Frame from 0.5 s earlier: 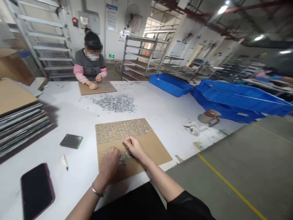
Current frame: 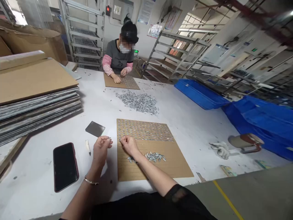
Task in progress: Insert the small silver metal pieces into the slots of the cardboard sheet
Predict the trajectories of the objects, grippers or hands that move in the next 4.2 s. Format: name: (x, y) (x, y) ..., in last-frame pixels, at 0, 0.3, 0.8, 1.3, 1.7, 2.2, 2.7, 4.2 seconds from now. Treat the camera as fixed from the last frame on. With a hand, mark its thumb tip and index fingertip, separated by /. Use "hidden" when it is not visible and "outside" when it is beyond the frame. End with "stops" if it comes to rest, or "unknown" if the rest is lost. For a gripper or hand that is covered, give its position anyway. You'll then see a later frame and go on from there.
left hand: (110, 139)/(108, 139) (113, 141)/(112, 141) (118, 142)/(115, 142) (121, 148)/(122, 149) (130, 160)/(132, 161) (128, 156)/(129, 159) (128, 154)/(129, 154) (131, 156)/(132, 159)
right hand: (121, 140)/(121, 143) (121, 140)/(121, 144) (121, 140)/(123, 138) (126, 140)/(127, 144) (125, 140)/(125, 144) (131, 138)/(130, 139) (132, 140)/(131, 144) (134, 139)/(132, 142)

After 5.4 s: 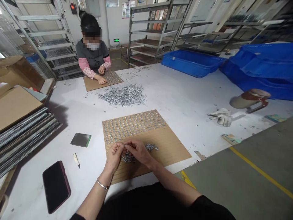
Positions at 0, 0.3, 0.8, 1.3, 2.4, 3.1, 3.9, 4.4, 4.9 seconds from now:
left hand: (124, 146)/(123, 148) (122, 148)/(122, 149) (120, 154)/(123, 156) (120, 147)/(119, 148) (121, 151)/(126, 153) (120, 151)/(123, 154) (125, 150)/(127, 153) (123, 153)/(126, 156) (138, 146)/(135, 149)
right hand: (126, 145)/(124, 145) (124, 146)/(124, 148) (126, 139)/(124, 141) (127, 137)/(126, 138) (130, 137)/(128, 138) (131, 138)/(129, 139) (133, 135)/(133, 138) (134, 141)/(133, 142) (137, 146)/(137, 147)

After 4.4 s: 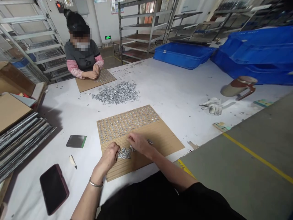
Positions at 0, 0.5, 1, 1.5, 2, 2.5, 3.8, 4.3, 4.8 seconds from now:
left hand: (118, 151)/(121, 154) (131, 143)/(129, 146) (127, 136)/(127, 137) (125, 150)/(127, 152) (127, 139)/(124, 139) (132, 138)/(131, 138) (120, 148)/(121, 149) (126, 141)/(125, 143) (134, 136)/(132, 137)
right hand: (129, 139)/(127, 140) (131, 143)/(130, 144) (129, 137)/(129, 138) (133, 131)/(132, 133) (132, 130)/(131, 131) (135, 131)/(136, 135) (133, 144)/(133, 146) (142, 133)/(141, 134) (139, 128)/(138, 130)

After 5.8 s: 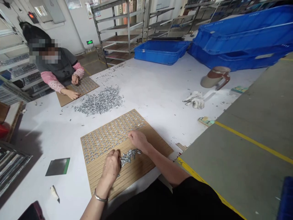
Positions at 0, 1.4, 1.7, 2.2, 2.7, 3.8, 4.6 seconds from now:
left hand: (118, 157)/(121, 158) (122, 151)/(120, 154) (123, 156)/(124, 156) (126, 154)/(128, 156) (127, 152)/(129, 156) (121, 156)/(123, 156) (133, 145)/(132, 146)
right hand: (130, 136)/(130, 139) (134, 134)/(133, 136) (133, 133)/(133, 133) (129, 136)/(129, 138) (132, 149)/(131, 150) (137, 130)/(137, 130) (135, 142)/(136, 146)

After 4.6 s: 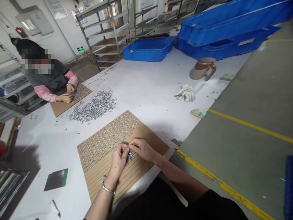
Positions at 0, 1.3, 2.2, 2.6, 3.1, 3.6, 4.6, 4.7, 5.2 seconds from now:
left hand: (128, 148)/(128, 149) (126, 147)/(127, 145) (130, 150)/(130, 152) (132, 141)/(130, 143) (123, 149)/(123, 152) (124, 150)/(125, 153) (125, 151)/(125, 153) (125, 151)/(125, 154) (118, 153)/(119, 154)
right hand: (130, 145)/(131, 148) (135, 134)/(135, 137) (136, 145)/(134, 146) (136, 136)/(136, 139) (141, 123)/(141, 126) (135, 127)/(135, 129) (134, 131)/(134, 133) (134, 130)/(134, 132) (130, 132)/(128, 127)

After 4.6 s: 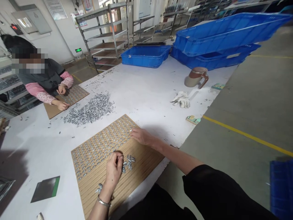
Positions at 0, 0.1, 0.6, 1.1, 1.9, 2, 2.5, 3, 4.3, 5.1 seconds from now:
handful of small silver metal pieces: hidden hidden hidden hidden hidden hidden hidden (100, 114) (119, 168) (132, 164)
left hand: (122, 157)/(122, 159) (122, 157)/(122, 160) (115, 159)/(116, 160) (87, 168)/(88, 168) (94, 155)/(87, 147) (94, 155)/(87, 147) (85, 163)/(82, 153) (80, 168)/(80, 163) (120, 157)/(121, 157) (132, 153)/(131, 159)
right hand: (131, 136)/(132, 138) (132, 135)/(132, 137) (128, 137)/(125, 132) (118, 137)/(114, 128) (98, 152)/(94, 142) (98, 153)/(95, 142) (98, 123)/(102, 112) (96, 114)/(98, 113) (123, 163)/(118, 161) (136, 154)/(136, 156)

